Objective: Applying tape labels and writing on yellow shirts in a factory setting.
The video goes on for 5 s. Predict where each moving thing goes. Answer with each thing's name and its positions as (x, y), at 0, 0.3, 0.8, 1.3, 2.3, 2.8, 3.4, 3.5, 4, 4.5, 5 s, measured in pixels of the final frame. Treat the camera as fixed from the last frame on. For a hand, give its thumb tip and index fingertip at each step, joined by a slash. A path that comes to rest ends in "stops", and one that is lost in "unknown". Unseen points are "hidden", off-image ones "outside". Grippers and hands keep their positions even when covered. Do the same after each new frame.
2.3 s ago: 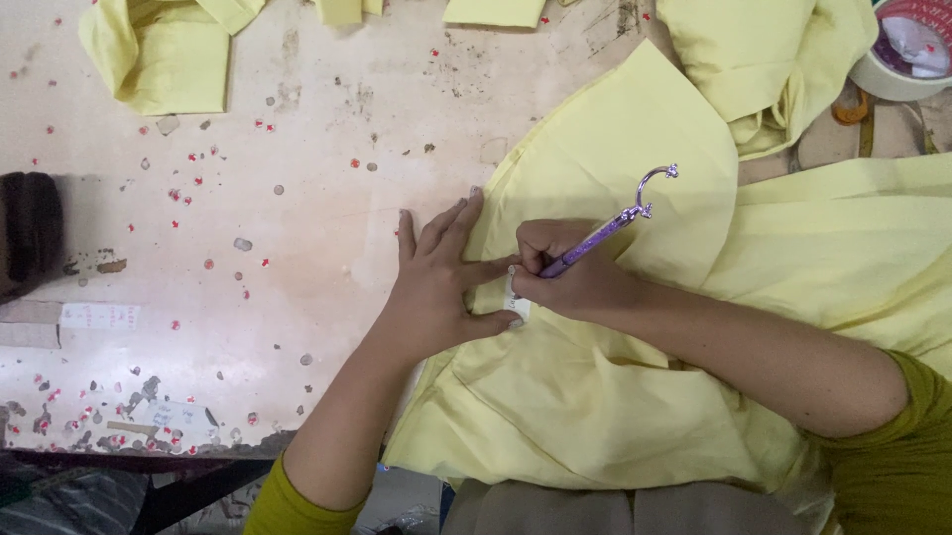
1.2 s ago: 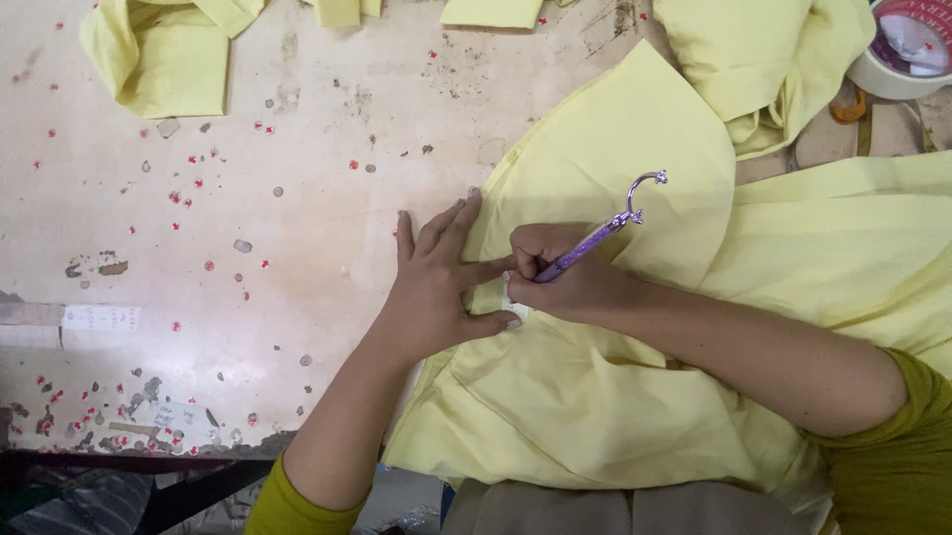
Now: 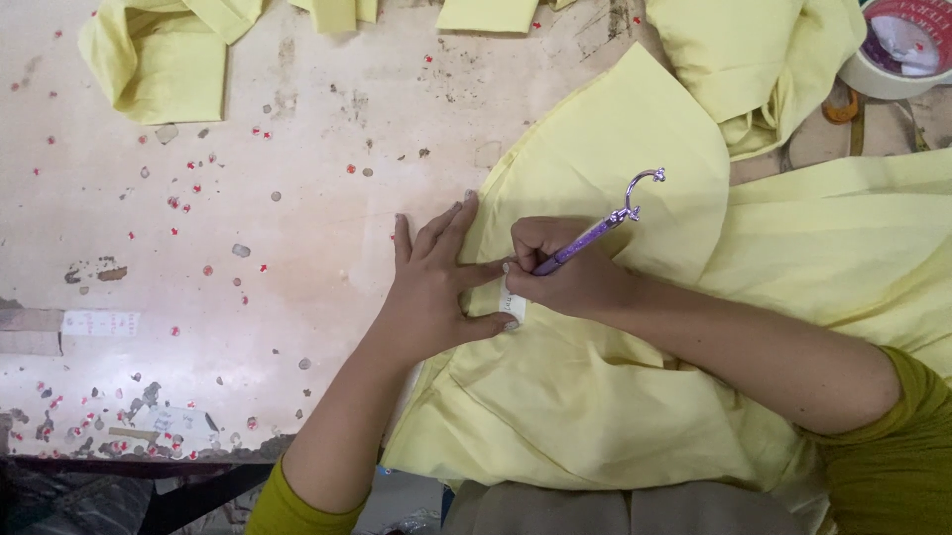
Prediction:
purple pen: (591, 236) (593, 231) (591, 233) (598, 217) (593, 232) (598, 227) (601, 225) (606, 225) (611, 220) stops
right hand: (510, 269)/(536, 270) (514, 266)/(538, 266) (508, 269)/(535, 270) (513, 259)/(539, 260) (512, 275)/(542, 274) (516, 267)/(545, 268) (520, 260)/(550, 264) stops

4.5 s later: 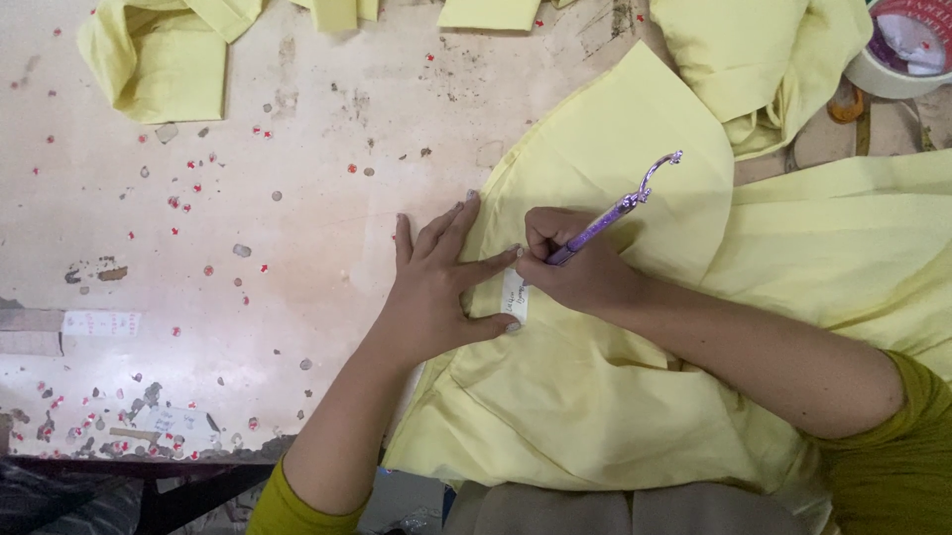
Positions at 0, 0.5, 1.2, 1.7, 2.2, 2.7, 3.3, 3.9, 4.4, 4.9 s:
purple pen: (607, 220) (607, 218) (687, 170) outside outside outside outside stops
roll of masking tape: (901, 46) (901, 46) (901, 46) (901, 46) (901, 46) (901, 46) (627, 269) (654, 319) (665, 323) (607, 236)
left hand: (513, 325)/(515, 257) (514, 324)/(517, 255) (516, 322)/(524, 252) (517, 309)/(531, 245) (528, 313)/(535, 246) (533, 320)/(541, 243) (692, 305)/(685, 259) (691, 345)/(728, 360) (663, 359)/(726, 377) (644, 312)/(645, 285)
right hand: (526, 261)/(551, 261) (527, 256)/(554, 259) (574, 176)/(583, 204) outside outside outside (692, 251)/(682, 266) (717, 303)/(703, 305) (749, 315)/(723, 322) (694, 275)/(702, 272)

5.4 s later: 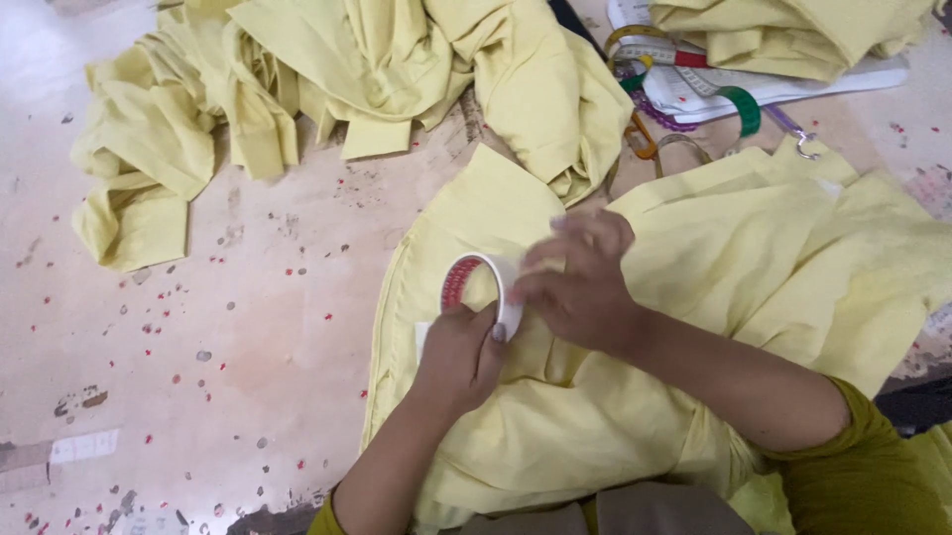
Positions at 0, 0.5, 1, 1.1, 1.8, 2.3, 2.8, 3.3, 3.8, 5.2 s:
roll of masking tape: (480, 294) (460, 295) (667, 128) (668, 137) (681, 141) stops
yellow shirt: (625, 342) (625, 342) (625, 342) (625, 342) (560, 345) stops
torn strip of masking tape: (515, 297) (618, 147) (654, 69) (660, 77) (349, 236) (416, 144) (384, 200) (410, 322) (419, 322) (422, 319)
left hand: (496, 332)/(501, 327) (432, 322)/(417, 318) (326, 319)/(325, 329) (340, 340)/(328, 343) (413, 356)/(416, 346) (426, 405)/(431, 378) (438, 327)/(442, 321) (398, 329)/(436, 313) (441, 327)/(436, 321) (409, 320)/(416, 321)
right hand: (521, 298)/(523, 295) (671, 188)/(649, 161) (657, 148)/(670, 85) (650, 164)/(672, 90) (426, 311)/(378, 226) (479, 263)/(444, 149) (440, 280)/(410, 203) (409, 321)/(421, 310) (427, 311)/(400, 273) (439, 305)/(452, 299)

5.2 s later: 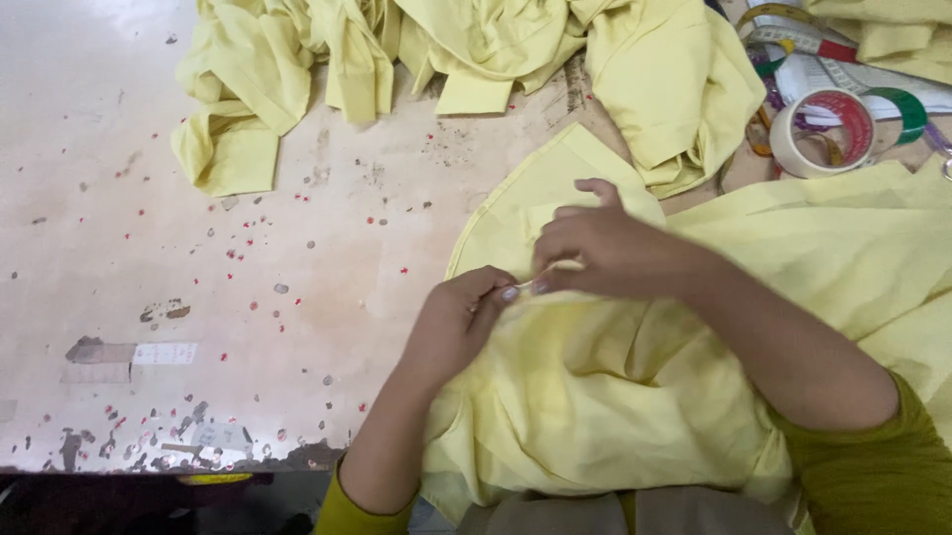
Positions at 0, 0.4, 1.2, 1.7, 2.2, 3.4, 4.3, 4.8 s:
yellow shirt: (647, 342) (642, 337) (679, 333) (666, 330) (656, 326) (625, 351) (767, 432) (756, 409)
left hand: (510, 286)/(514, 288) (495, 311)/(491, 303) (488, 293)/(477, 275) (478, 294)/(466, 282) (476, 290)/(464, 271) (435, 412)/(431, 400) (492, 467)/(478, 491) (482, 495)/(454, 496)
right hand: (540, 276)/(552, 272) (588, 204)/(583, 186) (764, 65)/(762, 106) (774, 74)/(754, 55) (768, 68)/(756, 64) (461, 397)/(434, 363) (792, 332)/(778, 310) (824, 380)/(785, 316)

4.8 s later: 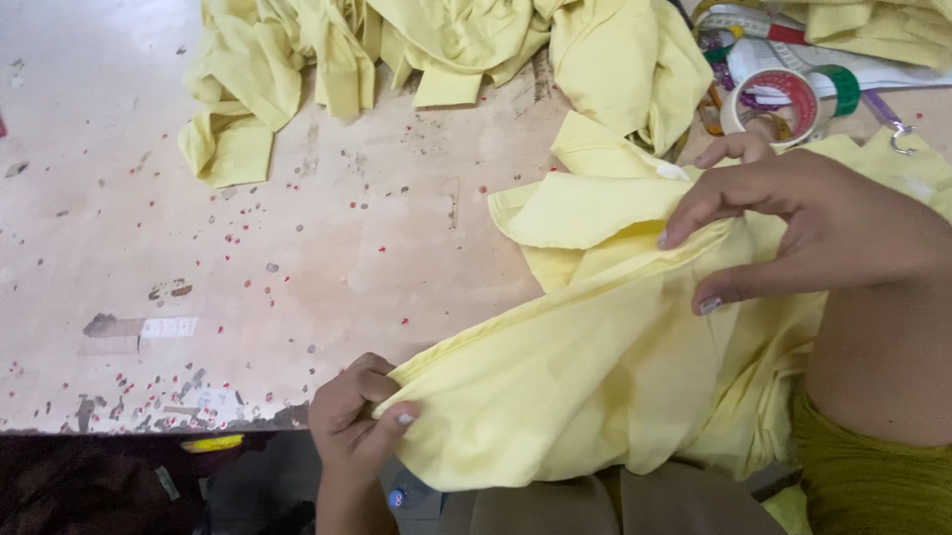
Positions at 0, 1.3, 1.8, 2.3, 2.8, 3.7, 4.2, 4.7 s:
yellow shirt: (640, 327) (618, 314) (648, 328) (637, 332) (634, 337) (633, 334) (632, 334) (633, 321)
left hand: (412, 405)/(394, 412) (414, 356)/(413, 353) (468, 360)/(461, 353) (422, 361)/(420, 343) (422, 380)/(415, 380) (407, 384)/(402, 381) (412, 374)/(406, 385) (355, 348)/(355, 361)
right hand: (702, 303)/(668, 249) (651, 184)/(649, 183) (584, 272)/(584, 273) (597, 266)/(602, 272) (621, 274)/(601, 284) (615, 251)/(609, 258) (632, 252)/(677, 286) (643, 211)/(643, 220)

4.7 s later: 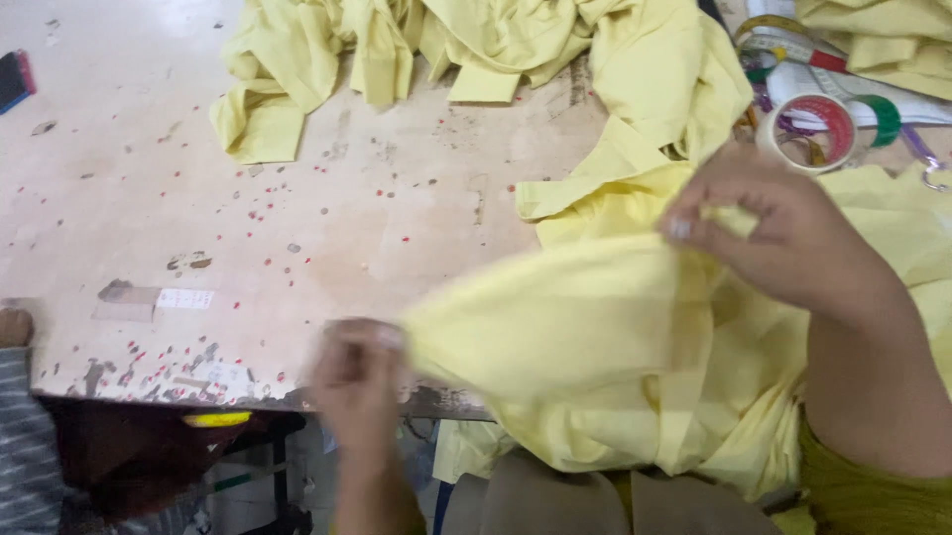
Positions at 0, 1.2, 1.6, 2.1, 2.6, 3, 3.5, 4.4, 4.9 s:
roll of masking tape: (806, 134) (839, 71) (825, 74) stops
yellow shirt: (662, 327) (621, 329) (621, 337) (557, 327) (495, 366) (480, 339) (501, 329) (594, 288) (627, 268)
multicolored measuring tape: (823, 61) (823, 61) (823, 61) (823, 61) (722, 181) (795, 20) stops
left hand: (379, 331)/(378, 344) (375, 359)/(373, 340) (464, 258)/(444, 251) (420, 254)/(379, 205) (541, 349)/(514, 309) (598, 299)/(592, 257) (491, 258)/(435, 220) (475, 296)/(461, 261) (554, 324)/(550, 258)
right hand: (680, 220)/(678, 229) (710, 118)/(719, 80) (672, 292)/(673, 252) (663, 362)/(683, 314) (738, 212)/(730, 189) (626, 135)/(603, 121) (648, 239)/(662, 219) (647, 352)/(640, 293) (714, 230)/(705, 187)

